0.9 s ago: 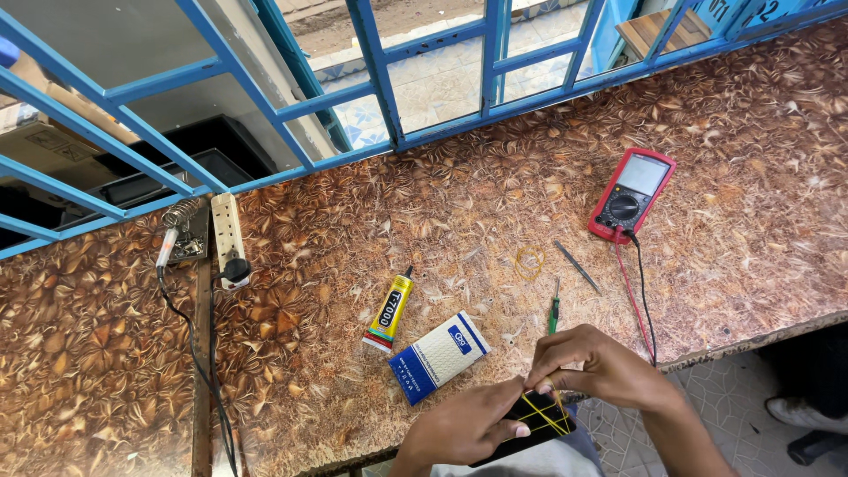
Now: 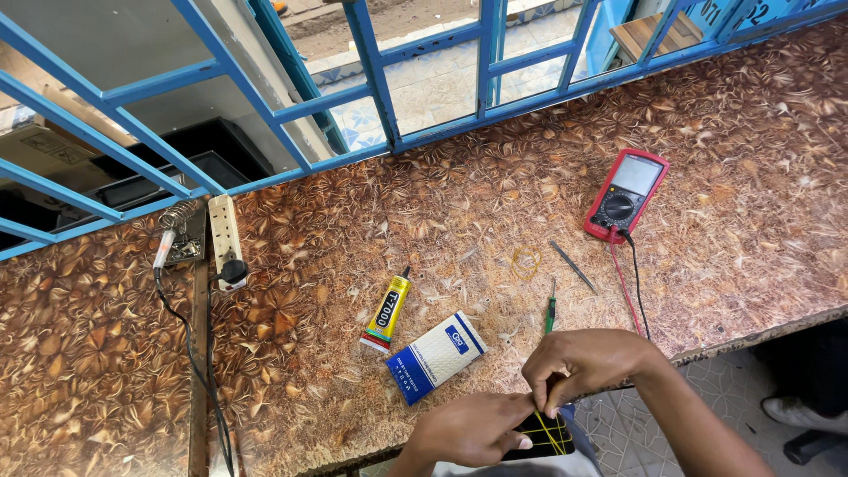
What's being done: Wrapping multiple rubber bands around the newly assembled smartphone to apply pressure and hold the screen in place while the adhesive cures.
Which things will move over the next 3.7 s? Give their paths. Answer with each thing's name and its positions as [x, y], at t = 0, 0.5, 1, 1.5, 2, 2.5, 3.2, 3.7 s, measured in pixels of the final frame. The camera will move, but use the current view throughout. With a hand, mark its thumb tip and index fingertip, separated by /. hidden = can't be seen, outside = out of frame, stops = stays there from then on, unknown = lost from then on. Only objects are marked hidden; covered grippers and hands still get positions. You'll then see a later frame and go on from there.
black smartphone: [541, 435] [550, 439] [494, 372] [486, 363] [488, 344] [488, 340] [485, 367] [481, 388]
yellow rubber band: [551, 429] [563, 438] [501, 330] [489, 319] [479, 294] [481, 292] [438, 364] [463, 429]
left hand: [529, 443]/[539, 415] [538, 444]/[543, 422] [498, 351]/[493, 319] [491, 341]/[476, 298] [488, 319]/[447, 281] [491, 316]/[447, 299] [451, 340]/[453, 340] [479, 358]/[492, 366]
right hand: [545, 420]/[543, 415] [544, 421]/[544, 417] [531, 330]/[520, 315] [517, 334]/[521, 323] [518, 324]/[506, 328] [523, 334]/[505, 334] [494, 341]/[478, 338] [509, 282]/[503, 273]

